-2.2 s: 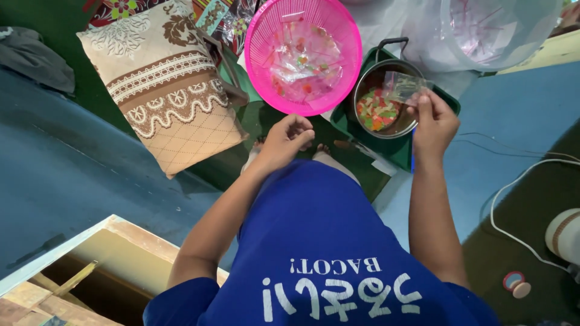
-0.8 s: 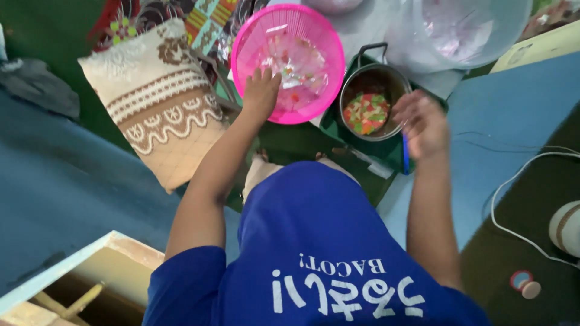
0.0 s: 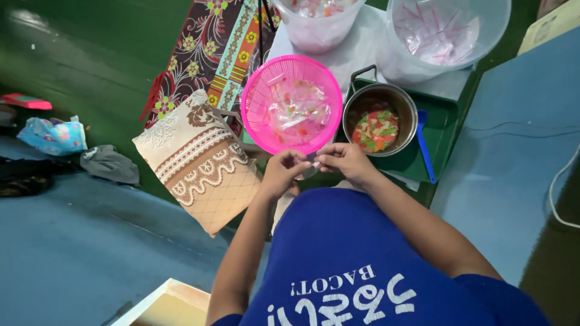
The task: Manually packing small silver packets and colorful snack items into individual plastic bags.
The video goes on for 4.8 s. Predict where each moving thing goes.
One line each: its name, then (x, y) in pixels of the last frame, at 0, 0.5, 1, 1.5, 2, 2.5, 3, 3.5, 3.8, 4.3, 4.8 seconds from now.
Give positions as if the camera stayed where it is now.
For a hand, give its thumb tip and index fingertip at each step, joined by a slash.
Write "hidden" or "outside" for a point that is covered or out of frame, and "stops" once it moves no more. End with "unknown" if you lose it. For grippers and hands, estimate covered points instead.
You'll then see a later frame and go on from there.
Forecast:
small clear plastic bag: (310, 167) (300, 165) (313, 173) (315, 173) (301, 166) (329, 148) (376, 132) (407, 84) hidden hidden hidden
left hand: (310, 167)/(304, 158) (301, 170)/(301, 171) (315, 181)/(312, 179) (316, 177)/(314, 180) (301, 171)/(301, 168) (305, 167)/(301, 162) (303, 172)/(301, 169) (300, 170)/(299, 168) (299, 156)/(297, 155) (290, 124)/(291, 115) (313, 126)/(308, 125)
right hand: (320, 158)/(317, 152) (324, 156)/(328, 142) (311, 179)/(315, 172) (315, 173)/(318, 170) (314, 171)/(318, 151) (346, 145)/(346, 136) (384, 131)/(383, 126) (433, 93)/(435, 85) (439, 92)/(448, 70) (368, 181)/(363, 168) (372, 181)/(365, 156)

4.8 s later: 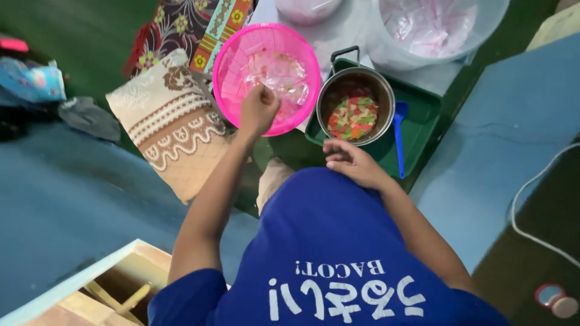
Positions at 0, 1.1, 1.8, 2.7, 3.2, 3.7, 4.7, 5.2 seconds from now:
small clear plastic bag: (270, 87) (249, 149) (269, 125) (249, 137) (263, 142) (345, 102) hidden hidden
small clear plastic bag: hidden hidden hidden hidden hidden hidden (262, 95) (274, 137)
left hand: (278, 102)/(272, 101) (244, 148)/(243, 143) (268, 143)/(267, 139) (243, 145)/(246, 148) (244, 147)/(242, 152) (277, 129)/(274, 127) (263, 100)/(260, 97) (275, 153)/(271, 145)
right hand: (328, 166)/(326, 140) (252, 150)/(259, 141) (270, 139)/(280, 129) (258, 145)/(260, 143) (280, 134)/(276, 130) (357, 108)/(357, 102) (325, 108)/(340, 76) (280, 128)/(283, 122)

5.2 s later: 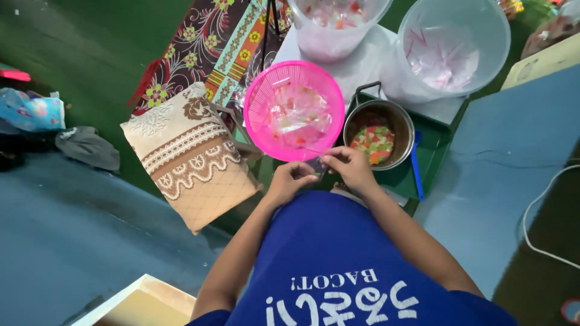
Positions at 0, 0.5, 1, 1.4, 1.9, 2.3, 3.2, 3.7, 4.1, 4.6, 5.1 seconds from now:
small clear plastic bag: (316, 164) (310, 163) (309, 165) (313, 168) (309, 169) (354, 140) hidden hidden hidden hidden hidden
small clear plastic bag: hidden hidden hidden hidden hidden hidden hidden hidden hidden (289, 120) (327, 157)
left hand: (317, 179)/(312, 171) (306, 170)/(307, 165) (315, 179)/(312, 174) (311, 173)/(310, 176) (306, 170)/(303, 172) (305, 163)/(304, 164) (295, 162)/(295, 163) (290, 136)/(292, 124) (289, 134)/(286, 132) (296, 130)/(282, 130) (326, 156)/(326, 156)
right hand: (325, 156)/(325, 150) (315, 167)/(317, 158) (315, 173)/(317, 169) (316, 172)/(318, 170) (321, 161)/(322, 152) (362, 140)/(360, 135) (470, 89)/(474, 80) (380, 143)/(376, 141) (368, 162)/(364, 157) (348, 159)/(344, 154) (330, 169)/(341, 140)

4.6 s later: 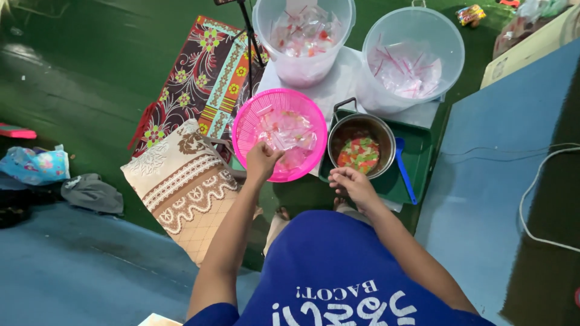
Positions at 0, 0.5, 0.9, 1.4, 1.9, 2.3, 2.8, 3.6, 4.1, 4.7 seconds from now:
small clear plastic bag: (276, 145) (313, 176) (317, 177) (315, 176) (314, 180) (312, 176) (312, 184) (309, 186) (350, 141) (370, 129)
left hand: (284, 154)/(271, 156) (312, 174)/(313, 174) (315, 182)/(317, 178) (316, 193)/(310, 179) (308, 189)/(308, 187) (315, 196)/(311, 192) (312, 188)/(311, 194) (301, 185)/(302, 189) (303, 186)/(301, 190) (300, 191)/(298, 192)
right hand: (335, 175)/(331, 171) (318, 187)/(325, 158) (321, 179)/(320, 174) (321, 177)/(324, 174) (316, 182)/(326, 177) (310, 188)/(315, 182) (314, 187)/(314, 185) (319, 179)/(316, 175) (356, 145)/(359, 139) (390, 130)/(391, 123)

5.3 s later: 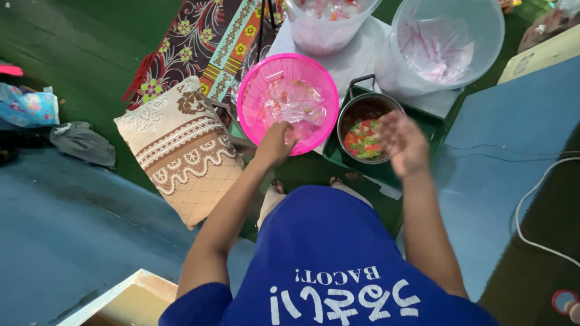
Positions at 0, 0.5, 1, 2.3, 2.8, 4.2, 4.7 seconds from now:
small clear plastic bag: hidden hidden (293, 120) (350, 173) (359, 165) (324, 162) (335, 156)
left hand: (295, 140)/(291, 130) (291, 128)/(291, 120) (292, 120)/(291, 118) (343, 179)/(338, 157) (354, 176)/(355, 172) (319, 166)/(315, 167) (320, 160)/(321, 152)
right hand: (402, 124)/(395, 112) (360, 163)/(357, 156) (354, 164)/(352, 157) (355, 176)/(353, 167) (364, 170)/(363, 151) (330, 165)/(332, 162) (353, 151)/(348, 148)

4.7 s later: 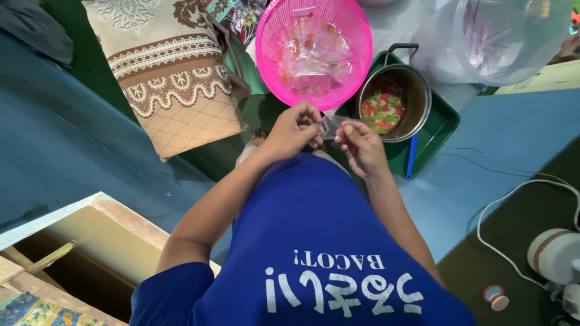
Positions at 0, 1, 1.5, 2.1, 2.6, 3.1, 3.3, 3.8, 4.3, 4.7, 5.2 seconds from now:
small clear plastic bag: hidden hidden hidden (306, 115) (288, 136) (323, 135) (329, 133) (310, 134) (304, 115) (336, 123) (319, 128)
left hand: (318, 128)/(320, 120) (291, 112)/(291, 107) (286, 70)/(285, 65) (301, 127)/(294, 114) (285, 135)/(276, 129) (315, 136)/(309, 127) (317, 141)/(311, 122) (305, 138)/(308, 130) (299, 137)/(299, 132) (332, 140)/(328, 137) (314, 133)/(316, 128)
right hand: (350, 127)/(346, 122) (494, 80)/(503, 74) (416, 120)/(422, 112) (308, 125)/(316, 111) (291, 143)/(297, 121) (336, 130)/(343, 117) (341, 133)/(350, 118) (311, 138)/(314, 116) (299, 134)/(307, 127) (334, 133)/(334, 130) (324, 133)/(337, 116)

